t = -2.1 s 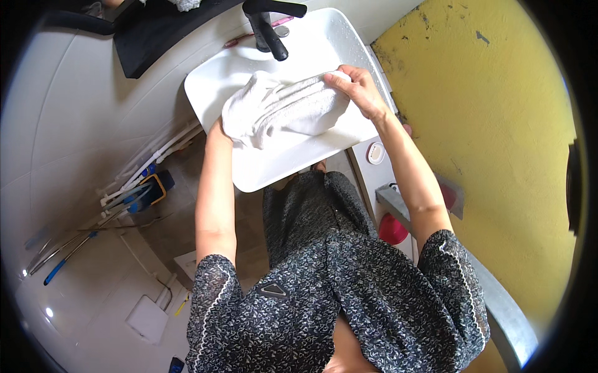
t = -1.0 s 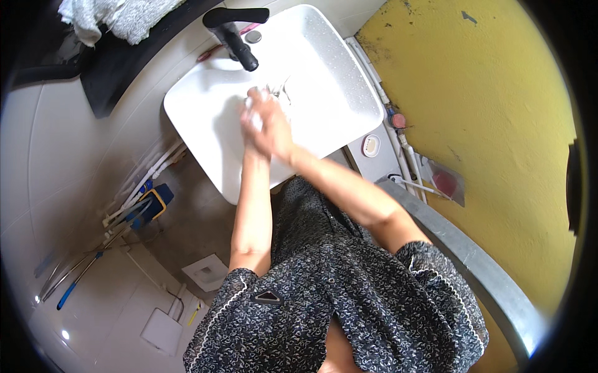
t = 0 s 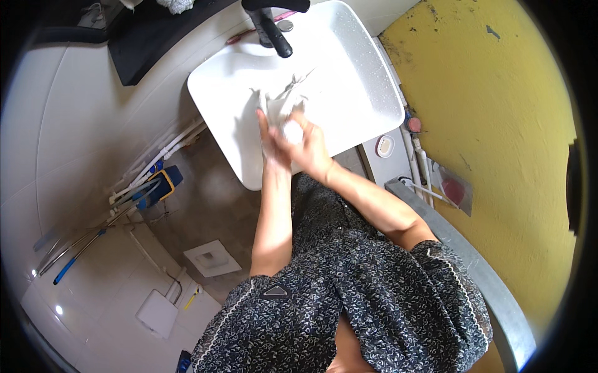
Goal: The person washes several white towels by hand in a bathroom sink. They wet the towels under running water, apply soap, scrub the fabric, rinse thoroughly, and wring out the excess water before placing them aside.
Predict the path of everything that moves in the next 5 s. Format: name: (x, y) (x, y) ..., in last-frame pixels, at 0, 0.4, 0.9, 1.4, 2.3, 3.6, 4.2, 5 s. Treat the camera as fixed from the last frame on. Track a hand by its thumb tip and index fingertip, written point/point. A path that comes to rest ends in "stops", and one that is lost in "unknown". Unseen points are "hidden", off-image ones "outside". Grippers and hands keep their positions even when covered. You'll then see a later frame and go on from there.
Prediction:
white towel: (286, 110) (277, 100) (272, 106) (285, 96) (268, 101) (269, 101) (276, 102) (288, 98)
left hand: (261, 111)/(282, 106) (257, 103)/(274, 92) (256, 101)/(271, 87) (273, 84)/(279, 78) (248, 95)/(271, 82) (241, 93)/(249, 93) (250, 120)/(272, 111) (263, 88)/(271, 83)
right hand: (277, 133)/(284, 130) (265, 109)/(270, 89) (260, 121)/(257, 101) (293, 100)/(302, 84) (262, 126)/(258, 108) (275, 99)/(278, 103) (271, 119)/(278, 124) (297, 82)/(293, 73)

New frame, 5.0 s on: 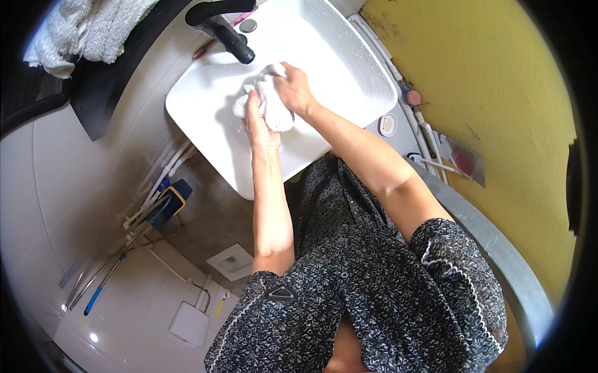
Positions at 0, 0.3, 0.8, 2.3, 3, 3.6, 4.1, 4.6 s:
white towel: (270, 99) (264, 84) (253, 111) (258, 106) (314, 80) (305, 83) (316, 66) (333, 85)
left hand: (242, 95)/(251, 87) (237, 111)/(252, 110) (241, 106)/(251, 96) (233, 90)/(252, 86) (317, 70)/(308, 69) (287, 75)/(274, 66) (307, 56)/(294, 71) (350, 85)/(342, 85)
right hand: (276, 81)/(270, 72) (287, 65)/(281, 64) (242, 98)/(246, 92) (242, 116)/(250, 98) (290, 69)/(271, 82) (302, 65)/(300, 53) (307, 51)/(302, 60) (327, 100)/(319, 99)

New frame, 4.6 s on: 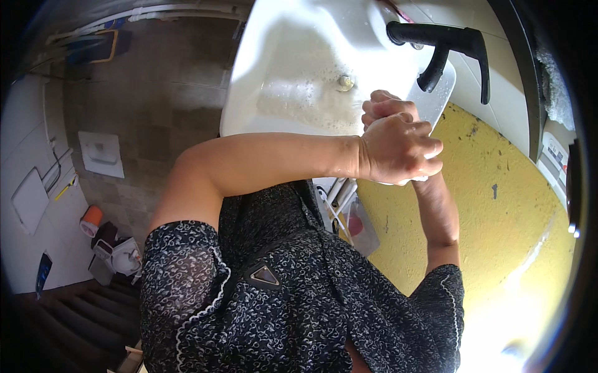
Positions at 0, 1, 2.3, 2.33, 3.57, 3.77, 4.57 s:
white towel: (402, 145) (333, 107) (342, 85) (341, 86) (447, 149) (362, 91) (363, 90)
left hand: (419, 166)/(419, 164) (335, 81)/(320, 75) (335, 61)/(318, 52) (330, 59)/(311, 51) (402, 113)/(410, 113) (309, 54)/(324, 58) (353, 59)/(360, 59)
right hand: (379, 139)/(365, 123) (391, 63)/(385, 56) (374, 101)/(386, 86) (373, 102)/(386, 88) (494, 162)/(485, 136) (411, 92)/(403, 86) (357, 62)/(355, 58)

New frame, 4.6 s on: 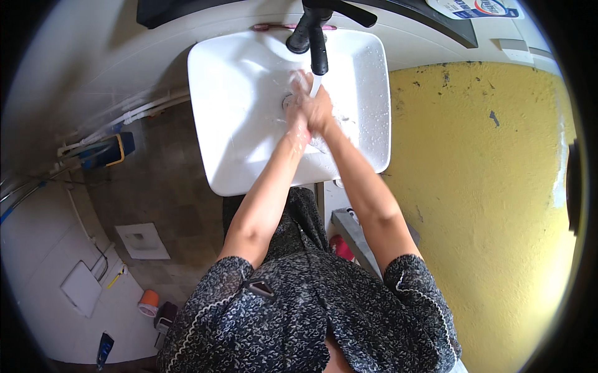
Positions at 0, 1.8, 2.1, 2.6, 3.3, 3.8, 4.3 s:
white towel: (313, 110) (314, 114) (310, 113) (307, 122) (285, 103) (287, 101) (282, 102)
left hand: (287, 89)/(298, 83) (299, 83)/(314, 84) (296, 88)/(308, 87) (285, 97)/(310, 95) (254, 99)/(276, 93) (271, 91)/(287, 87) (281, 94)/(294, 88)
right hand: (290, 90)/(290, 86) (298, 87)/(299, 83) (301, 87)/(302, 81) (332, 69)/(313, 71) (294, 107)/(301, 96) (284, 104)/(287, 85) (270, 116)/(276, 98)

